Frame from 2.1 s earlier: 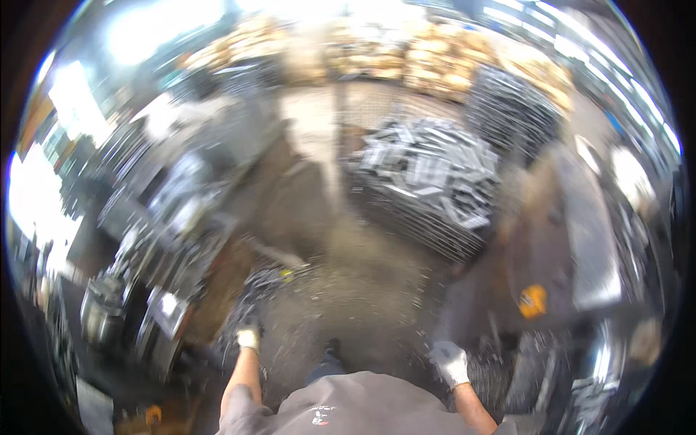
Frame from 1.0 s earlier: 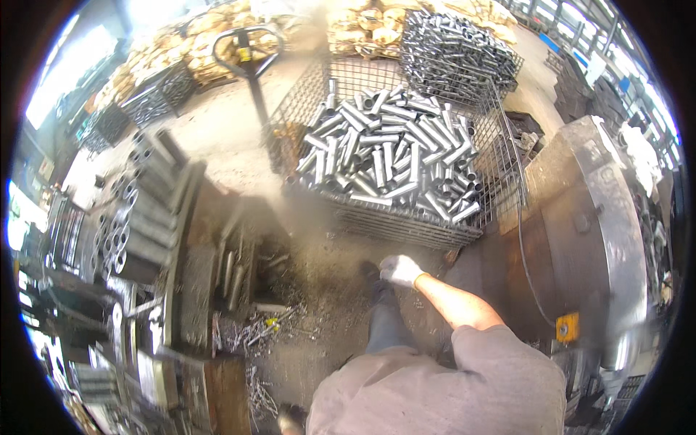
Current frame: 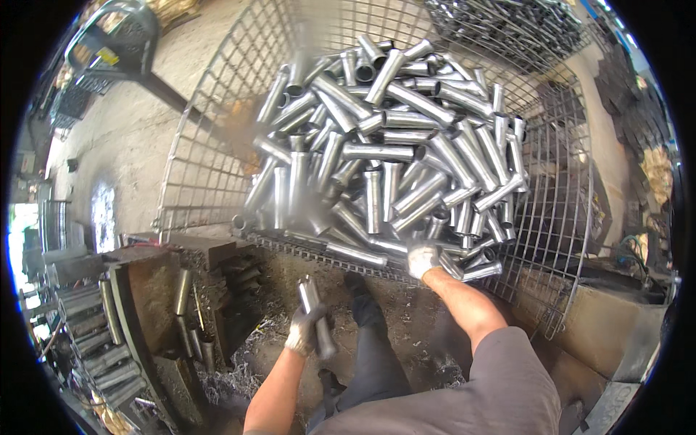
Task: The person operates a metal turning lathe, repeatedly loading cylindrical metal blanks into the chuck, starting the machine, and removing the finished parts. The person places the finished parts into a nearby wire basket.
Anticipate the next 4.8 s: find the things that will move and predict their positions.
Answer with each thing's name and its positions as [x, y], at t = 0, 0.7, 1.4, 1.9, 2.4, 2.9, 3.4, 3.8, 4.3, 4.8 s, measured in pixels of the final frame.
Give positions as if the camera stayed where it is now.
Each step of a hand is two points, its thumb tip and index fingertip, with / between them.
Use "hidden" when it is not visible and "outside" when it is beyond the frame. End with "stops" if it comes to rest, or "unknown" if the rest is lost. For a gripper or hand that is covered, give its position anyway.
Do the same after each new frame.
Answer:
flared steel tube: [316, 316] outside outside outside outside stops
flared steel tube: [394, 248] [229, 387] outside outside stops
left hand: [325, 308]/[321, 302] outside outside outside outside outside outside outside outside outside
right hand: [412, 253]/[411, 239] outside/[223, 415] outside outside outside outside outside outside outside outside

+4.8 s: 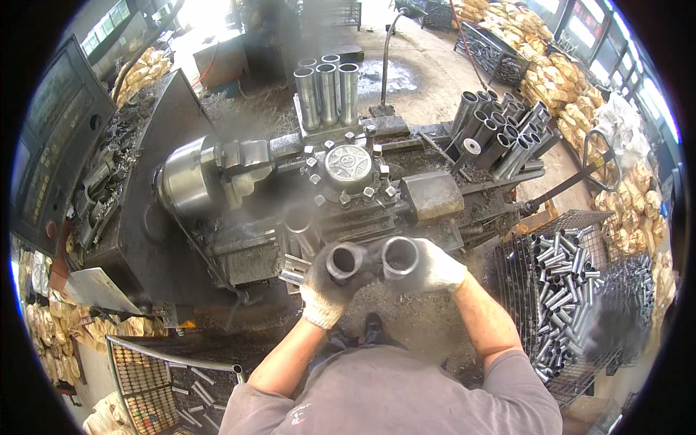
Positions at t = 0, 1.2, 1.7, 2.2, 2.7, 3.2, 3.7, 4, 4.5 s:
flared steel tube: [398, 261] [252, 255] [292, 152] [280, 157] [275, 160] [280, 153] stops
flared steel tube: [343, 265] [378, 247] [378, 247] [378, 247] [378, 247] [378, 247] [378, 247] [378, 247] [353, 287]
split steel clamping sleeve: [295, 272] [251, 261] [287, 152] [277, 155] [268, 158] hidden hidden hidden hidden
left hand: [360, 277]/[333, 252] [225, 257]/[249, 236] [237, 299]/[239, 294] [177, 342]/[188, 335] [179, 340]/[188, 343] [157, 340]/[152, 341] [75, 200]/[59, 188] [195, 304]/[186, 295] [346, 431]/[347, 429]
right hand: [391, 281]/[380, 249] [254, 296]/[260, 256] [313, 156]/[304, 145] [301, 173]/[302, 162] [289, 169]/[292, 164] [401, 155]/[397, 150] [437, 215]/[436, 207] [429, 253]/[426, 241] [349, 292]/[349, 280]

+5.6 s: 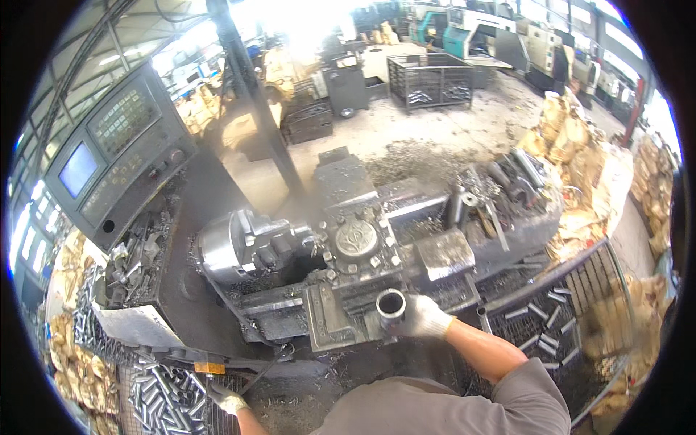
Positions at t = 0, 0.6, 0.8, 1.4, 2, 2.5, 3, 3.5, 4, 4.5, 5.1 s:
flared steel tube: [390, 310] [391, 312] [391, 312] [391, 312] [391, 312] [391, 312] [391, 312] [391, 312] [391, 312] [296, 346] [295, 305]
flared steel tube: [304, 236] [305, 227] [304, 231] [308, 227] [343, 195] [298, 272] [330, 338] [349, 321] hidden hidden hidden
split steel clamping sleeve: hidden hidden hidden hidden [344, 196] [318, 285] [321, 323] [320, 328] [336, 322] [341, 321] [314, 318]
left hand: [212, 383]/[210, 386] [268, 339]/[258, 337] [263, 292]/[233, 273] [244, 234]/[230, 212] [241, 244]/[221, 219] [276, 282]/[265, 248] [322, 328]/[336, 323] [326, 303]/[318, 295] [302, 310]/[299, 293] [287, 320]/[306, 324] [298, 291]/[313, 290]
right hand: [388, 327]/[389, 300] [331, 254]/[337, 242] [324, 243]/[325, 238] [318, 240]/[314, 224] [358, 209]/[362, 193] [315, 316]/[322, 274] [326, 355]/[344, 339] [362, 355]/[372, 350] [465, 343]/[480, 318] [345, 335]/[348, 318] [289, 341]/[293, 308]

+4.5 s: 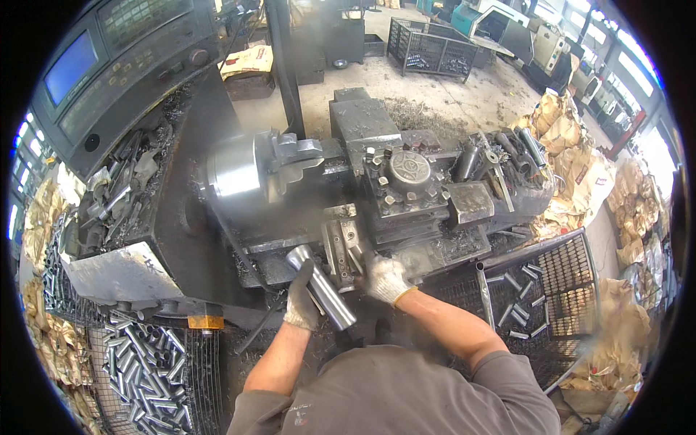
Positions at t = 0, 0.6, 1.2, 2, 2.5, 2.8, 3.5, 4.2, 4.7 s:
flared steel tube: [322, 288] [321, 241] [346, 151] [324, 156] [319, 150] [319, 150] [319, 150] hidden hidden
split steel clamping sleeve: [358, 262] [335, 257] [349, 154] [323, 161] hidden hidden hidden hidden hidden
left hand: [304, 260]/[323, 265] [303, 229]/[317, 229] [264, 322]/[265, 321] [199, 345]/[212, 342] [206, 341]/[205, 342] [190, 251]/[169, 239] [284, 296]/[281, 291] outside outside/[533, 427]
right hand: [361, 277]/[364, 259] [332, 279]/[327, 242] [369, 161]/[364, 153] [344, 175]/[347, 164] [357, 157]/[353, 144] [381, 262]/[371, 243] [365, 305]/[356, 296] outside outside

